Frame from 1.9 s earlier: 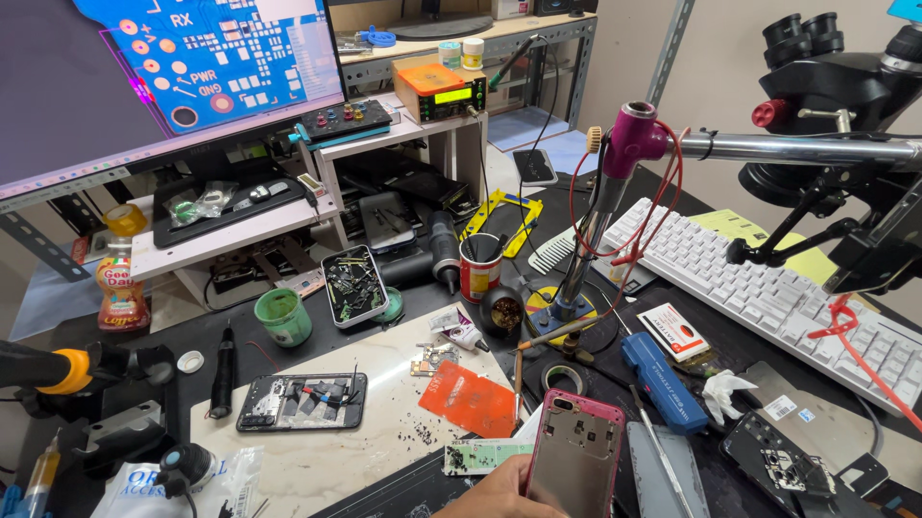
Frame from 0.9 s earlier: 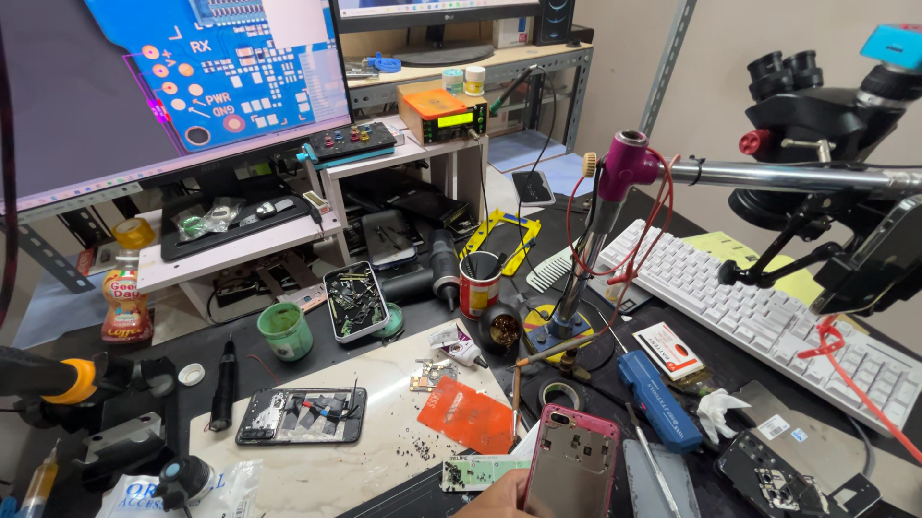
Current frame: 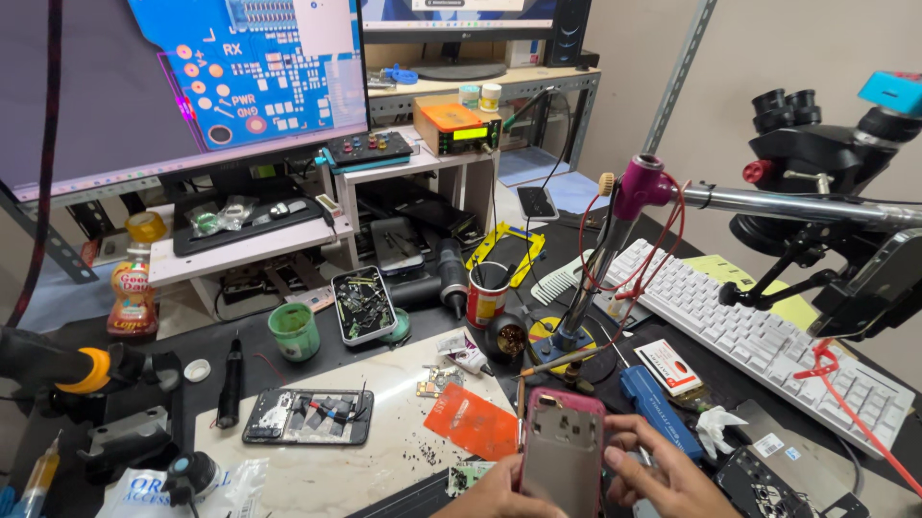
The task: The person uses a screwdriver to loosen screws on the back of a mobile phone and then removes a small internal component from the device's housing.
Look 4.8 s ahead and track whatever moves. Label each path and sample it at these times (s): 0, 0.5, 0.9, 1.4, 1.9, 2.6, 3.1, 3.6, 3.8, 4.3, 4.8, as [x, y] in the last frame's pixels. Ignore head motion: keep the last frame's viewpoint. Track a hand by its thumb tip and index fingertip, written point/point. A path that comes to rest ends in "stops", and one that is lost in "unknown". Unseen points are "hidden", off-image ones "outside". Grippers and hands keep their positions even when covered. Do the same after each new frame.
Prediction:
pink phone with back cover off: [562, 458] [575, 472] [524, 433] [502, 416] [451, 417] [465, 424] [502, 467] stops
black precision screwdriver with silver cap: hidden hidden [654, 419] [622, 406] [562, 439] [549, 445] [584, 419] [568, 435] stops
left hand: [551, 516]/[563, 476] outside/[574, 493] [537, 468]/[551, 429] [521, 450]/[512, 395] [474, 444]/[461, 397] [480, 451]/[464, 387] [512, 481]/[511, 424] [513, 485]/[515, 473] [512, 481]/[514, 478] [513, 478]/[513, 475] [512, 473]/[519, 478]
right hand: [615, 457]/[601, 427] [623, 499]/[599, 448] [658, 433]/[650, 405] [618, 417]/[617, 394] [552, 460]/[553, 437] [543, 461]/[544, 436] [576, 434]/[580, 405] [564, 450]/[568, 419] [562, 455]/[565, 421] stops

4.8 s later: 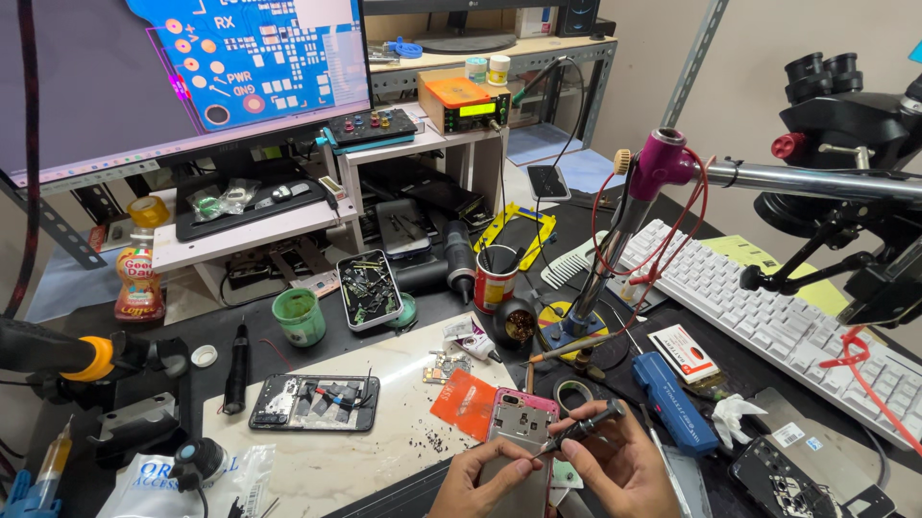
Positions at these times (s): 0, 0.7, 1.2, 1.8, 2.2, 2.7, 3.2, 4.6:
pink phone with back cover off: [516, 459] [519, 461] [513, 463] [506, 441] [484, 429] [489, 433] [494, 448] [493, 444]
black precision screwdriver with silver cap: [579, 429] [579, 429] [583, 425] [593, 432] [565, 449] [554, 452] [570, 471] [554, 463]
left hand: [524, 462]/[531, 466] [525, 461]/[532, 468] [515, 448]/[521, 417] [509, 436]/[505, 398] [512, 448]/[468, 392] [514, 458]/[473, 397] [521, 472]/[478, 406] [518, 465]/[476, 403]
right hand: [572, 449]/[578, 415] [571, 450]/[577, 416] [574, 448]/[580, 415] [584, 463]/[628, 406] [564, 480]/[589, 440] [560, 488]/[576, 447] [552, 476]/[575, 458] [552, 476]/[566, 455]

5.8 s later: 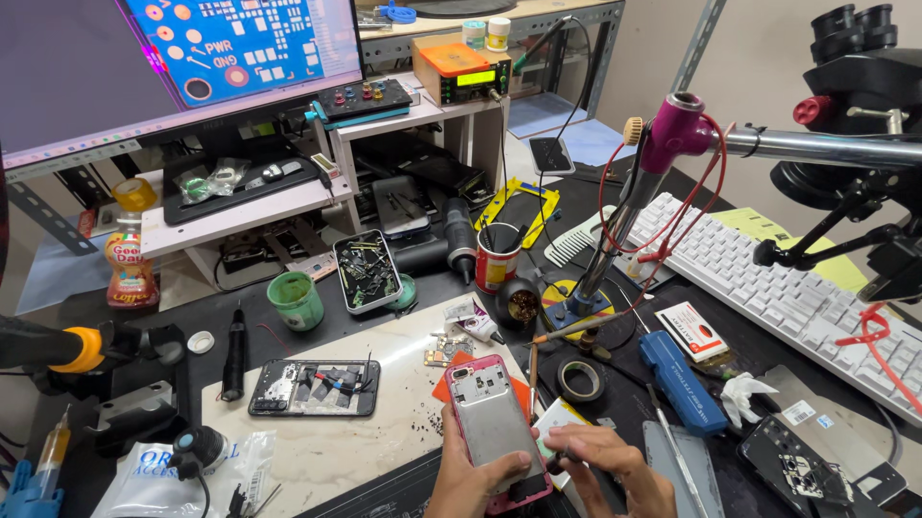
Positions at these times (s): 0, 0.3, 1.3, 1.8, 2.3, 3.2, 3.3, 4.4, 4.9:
pink phone with back cover off: [497, 433] [497, 431] [489, 434] [493, 428] [488, 435] [488, 423] [489, 421] [484, 419] [478, 413]
black precision screwdriver with silver cap: [562, 460] [562, 457] [564, 455] [555, 454] [560, 471] [555, 454] [556, 452] [551, 442] [578, 416]
left hand: [524, 452]/[480, 386] [526, 451]/[480, 385] [520, 450]/[471, 380] [521, 448]/[477, 386] [520, 453]/[475, 387] [517, 443]/[471, 381] [516, 444]/[472, 381] [513, 441]/[470, 383] [509, 434]/[469, 383]
right hand: [563, 463]/[579, 444] [570, 465]/[584, 445] [574, 458]/[590, 429] [560, 464]/[571, 447] [541, 469]/[572, 451] [556, 459]/[579, 440] [551, 464]/[577, 442] [556, 453]/[575, 423] [564, 448]/[592, 383]

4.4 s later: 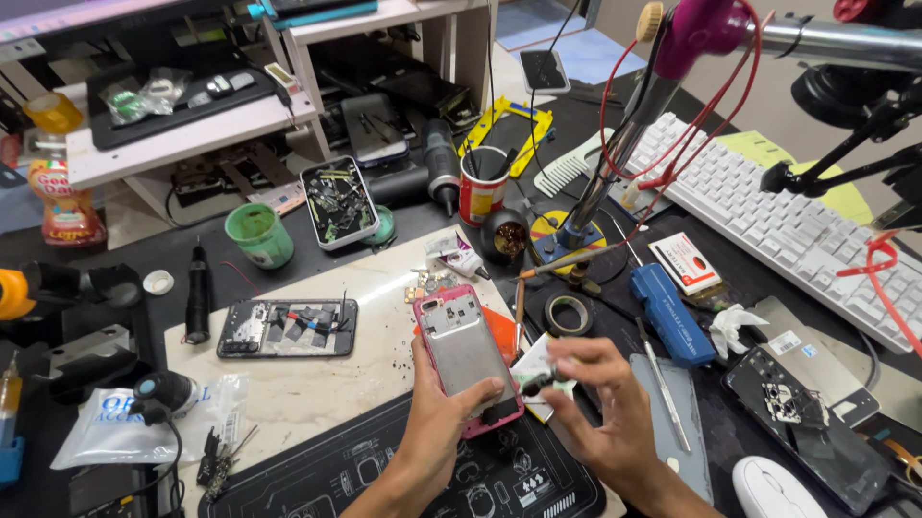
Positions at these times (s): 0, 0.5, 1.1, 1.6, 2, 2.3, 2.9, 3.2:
pink phone with back cover off: [468, 360] [463, 354] [420, 320] [418, 322] [422, 326] [425, 335] stops
black precision screwdriver with silver cap: [539, 383] [569, 357] [552, 339] [561, 328] [649, 329] [610, 383] [606, 372] [606, 366]
left hand: [499, 381]/[454, 323] [495, 375]/[453, 323] [457, 339]/[409, 292] stops
right hand: [544, 394]/[565, 364] [552, 389]/[585, 322] [551, 359]/[544, 330] [560, 346]/[555, 317] [650, 319]/[630, 319] [587, 386]/[575, 326] [585, 382]/[586, 307] [583, 384]/[572, 319]

